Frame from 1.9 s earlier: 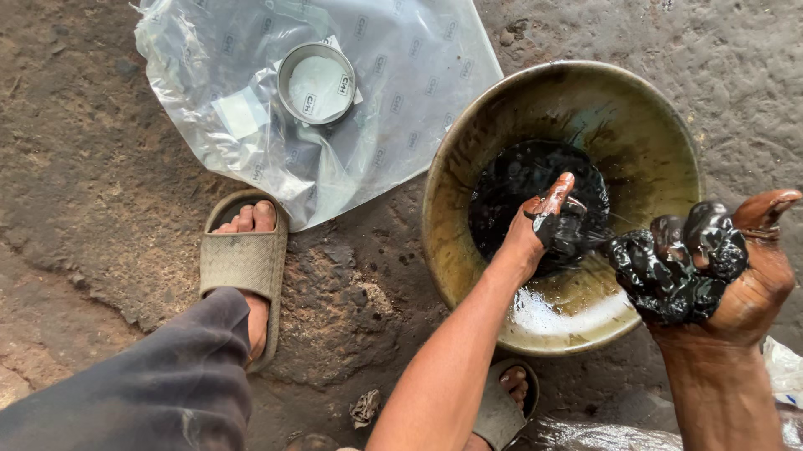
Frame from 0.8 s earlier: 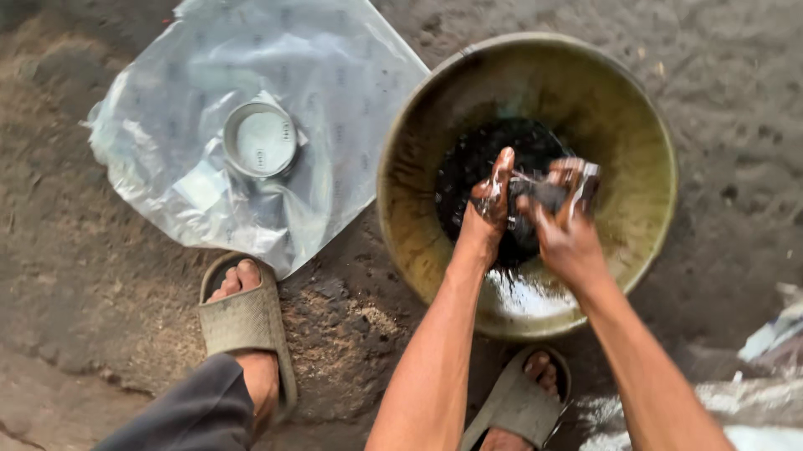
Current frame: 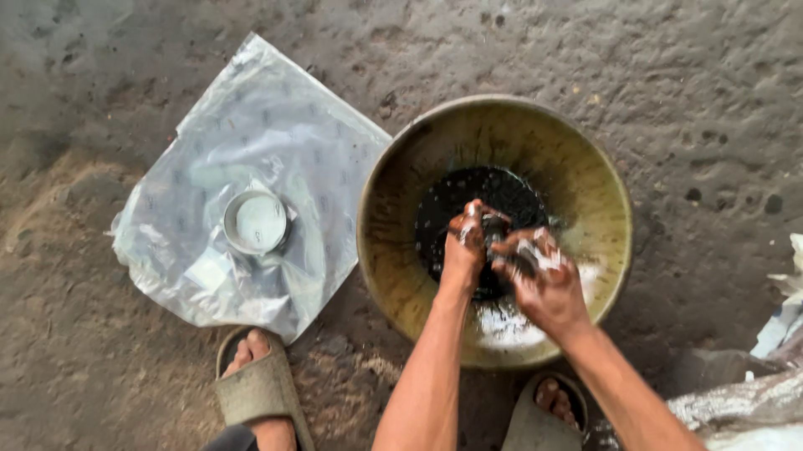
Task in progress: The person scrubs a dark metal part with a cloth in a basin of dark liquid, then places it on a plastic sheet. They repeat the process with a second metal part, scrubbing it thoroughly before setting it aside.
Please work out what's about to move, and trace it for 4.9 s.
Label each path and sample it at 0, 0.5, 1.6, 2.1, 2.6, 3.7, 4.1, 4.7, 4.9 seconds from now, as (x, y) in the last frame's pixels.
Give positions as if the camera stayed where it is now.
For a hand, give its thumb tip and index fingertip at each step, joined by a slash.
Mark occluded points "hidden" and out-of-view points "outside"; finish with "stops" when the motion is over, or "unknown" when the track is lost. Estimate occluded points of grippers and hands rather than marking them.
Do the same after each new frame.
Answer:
dark soaked cloth: (524, 258) (519, 240) (530, 227) (496, 249) (499, 255) (523, 238) (505, 198) (547, 241) (539, 257)
dark forked metal part with holes: (493, 234) (492, 235) (478, 230) (483, 223) (468, 241) (478, 227) (496, 228) (488, 238) (487, 229)
left hand: (475, 204)/(502, 223) (472, 204)/(499, 220) (455, 185)/(477, 200) (470, 196)/(474, 206) (458, 200)/(466, 199) (465, 185)/(466, 201) (498, 189)/(470, 202) (507, 216)/(469, 206) (493, 226)/(465, 222)
right hand: (505, 257)/(508, 240) (509, 252)/(504, 237) (525, 232)/(520, 211) (497, 265)/(493, 234) (505, 257)/(490, 238) (523, 240)/(526, 230) (513, 255)/(510, 214) (546, 242)/(541, 227) (537, 247)/(533, 238)

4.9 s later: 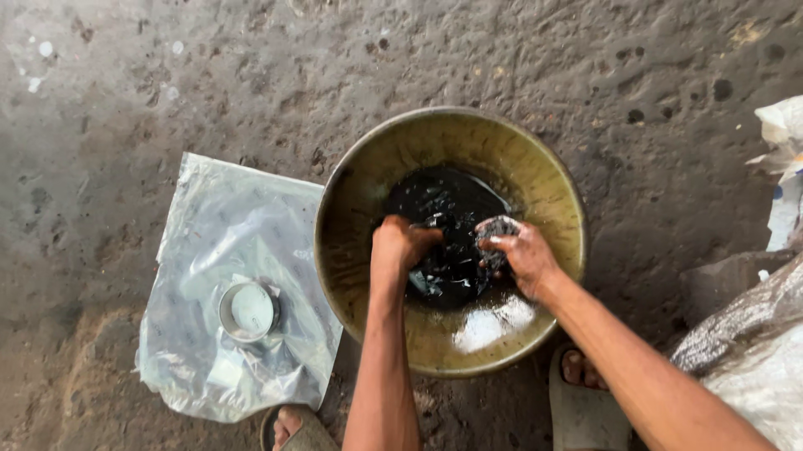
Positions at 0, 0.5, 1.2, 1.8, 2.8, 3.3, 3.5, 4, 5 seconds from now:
dark soaked cloth: (496, 244) (477, 238) (500, 227) (478, 232) (483, 252) (477, 258) (474, 258) (498, 203) (484, 228)
dark forked metal part with holes: (437, 238) (434, 229) (453, 226) (438, 243) (465, 229) (461, 228) (459, 227) (446, 225) (433, 228)
left hand: (438, 234)/(416, 239) (433, 266)/(422, 223) (449, 254)/(436, 203) (463, 244)/(471, 205) (490, 224)/(461, 215) (488, 219)/(457, 213) (485, 217)/(455, 212) (451, 209)/(426, 211) (433, 210)/(406, 213)
right hand: (489, 236)/(483, 228) (470, 224)/(476, 235) (478, 227)/(491, 207) (481, 269)/(470, 232) (486, 256)/(478, 229) (482, 262)/(476, 235) (483, 269)/(482, 248) (490, 236)/(495, 207) (497, 252)/(477, 210)

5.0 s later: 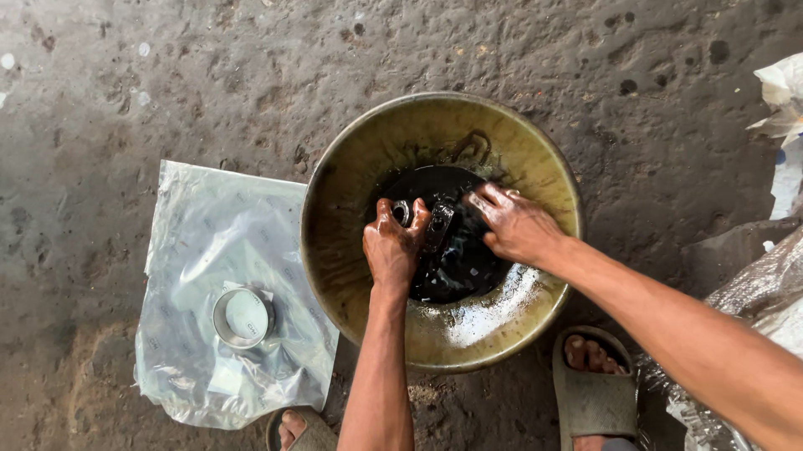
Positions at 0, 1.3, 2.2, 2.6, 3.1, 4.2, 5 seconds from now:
dark soaked cloth: (477, 215) (442, 233) (447, 254) (446, 265) (464, 256) (453, 237) (423, 233)
dark forked metal part with holes: (423, 220) (424, 220) (428, 223) (431, 221) (433, 219) (422, 203) (402, 198)
left hand: (421, 202)/(394, 207) (424, 203)/(400, 211) (431, 206)/(404, 208) (432, 206)/(408, 212) (439, 207)/(414, 213) (390, 217)/(394, 208) (379, 215)/(383, 227)
right hand: (492, 239)/(469, 197) (440, 241)/(432, 235) (461, 272)/(461, 246) (461, 282)/(455, 255) (479, 279)/(469, 232) (456, 252)/(450, 230) (440, 240)/(407, 216)

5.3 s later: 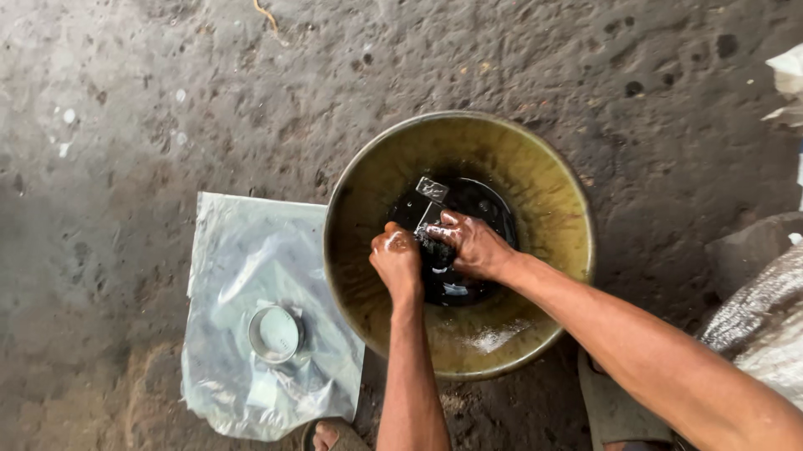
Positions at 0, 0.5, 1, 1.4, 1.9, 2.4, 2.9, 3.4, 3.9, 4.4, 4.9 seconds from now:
dark soaked cloth: (440, 252) (445, 236) (445, 253) (447, 262) (462, 276) (456, 272) (477, 278) (403, 270) (396, 242) (411, 284) (426, 260)
dark forked metal part with holes: (427, 213) (423, 215) (437, 220) (430, 217) (426, 214) (419, 217) (438, 218) (433, 239) (424, 238) (452, 209) (452, 228)
left hand: (393, 228)/(401, 242) (397, 229)/(400, 238) (403, 230)/(404, 240) (401, 231)/(406, 244) (401, 232)/(405, 242) (387, 224)/(407, 243) (407, 216)/(427, 226) (418, 215)/(427, 213) (413, 221)/(420, 217) (421, 223)/(431, 220) (429, 220)/(440, 213)
right hand: (459, 260)/(429, 232) (459, 252)/(439, 209) (453, 271)/(439, 240) (449, 269)/(441, 240) (478, 292)/(469, 257) (467, 274)/(453, 246) (481, 238)/(471, 236) (372, 239)/(364, 242) (368, 186)/(385, 211) (395, 296)/(385, 280) (419, 271)/(398, 251)

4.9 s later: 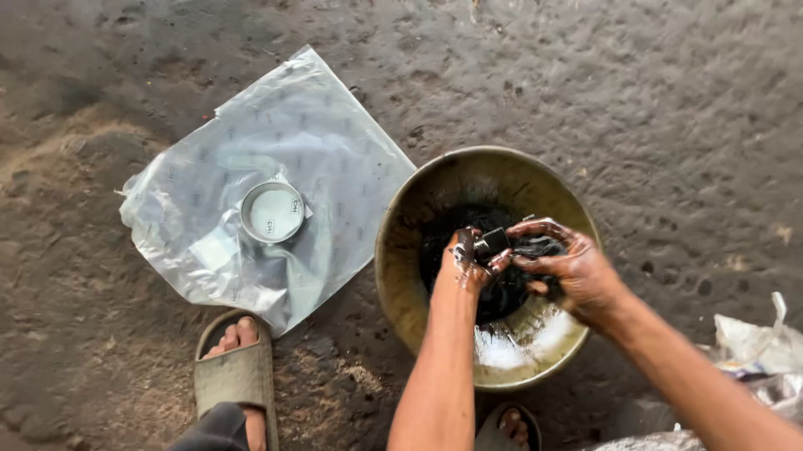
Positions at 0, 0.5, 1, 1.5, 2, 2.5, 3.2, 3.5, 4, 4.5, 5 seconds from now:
dark soaked cloth: (541, 257) (523, 242) (533, 236) (535, 235) (577, 220) (562, 274) (559, 298) (552, 305) (586, 281) (578, 261) (609, 237)
dark forked metal part with holes: (484, 244) (501, 244) (506, 238) (510, 239) (502, 254) (510, 249) (521, 247) (514, 247) (523, 247) (540, 259) (536, 281)
left hand: (473, 224)/(484, 227) (484, 225)/(496, 226) (482, 223)/(490, 220) (484, 223)/(498, 222) (487, 237)/(498, 237) (515, 272)/(510, 250) (525, 277)/(496, 243) (517, 277)/(490, 245) (529, 280)/(512, 237) (569, 300)/(535, 216) (507, 233)/(523, 237)
right hand: (525, 260)/(520, 233) (508, 206)/(505, 213) (536, 169)/(525, 204) (551, 167)/(543, 209) (604, 158)/(583, 208) (564, 270)/(548, 247) (544, 309)/(535, 258) (540, 311)/(530, 261) (585, 248)/(573, 234) (547, 264)/(559, 231) (647, 225)/(631, 201)

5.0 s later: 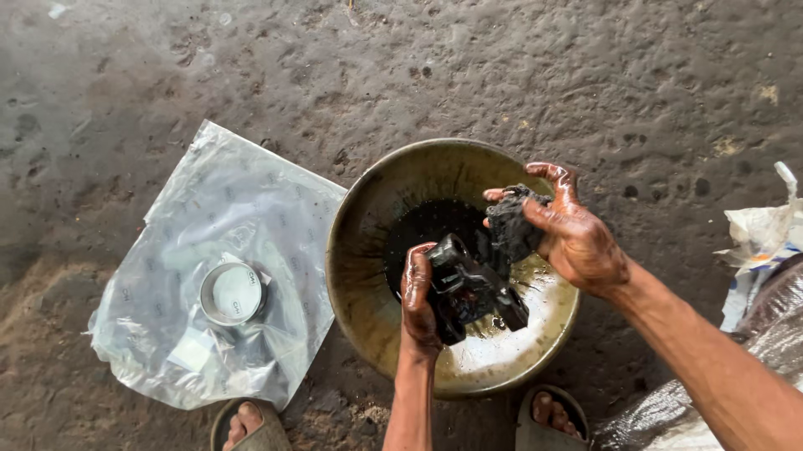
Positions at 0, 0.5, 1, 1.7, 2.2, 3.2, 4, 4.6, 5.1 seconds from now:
dark soaked cloth: (514, 223) (462, 260) (559, 245) (485, 284) (481, 263) (500, 302) (476, 216) (471, 234) (482, 289)
dark forked metal part with holes: (469, 288) (493, 333) (493, 329) (485, 351) (499, 349) (495, 361) (493, 356) (472, 334) (469, 338)
left hand: (421, 254)/(444, 248) (459, 271)/(486, 286) (460, 257)/(496, 275) (468, 287)/(496, 298) (462, 286)/(485, 287) (459, 279)/(494, 288) (463, 288)/(484, 291) (441, 278)/(458, 271) (440, 274)/(474, 273)
right hand: (540, 202)/(524, 177) (448, 282)/(433, 258) (556, 237)/(536, 218) (470, 306)/(468, 286) (464, 273)/(466, 265) (493, 328)/(476, 285) (464, 227)/(471, 205) (493, 237)/(480, 224) (491, 300)/(458, 284)

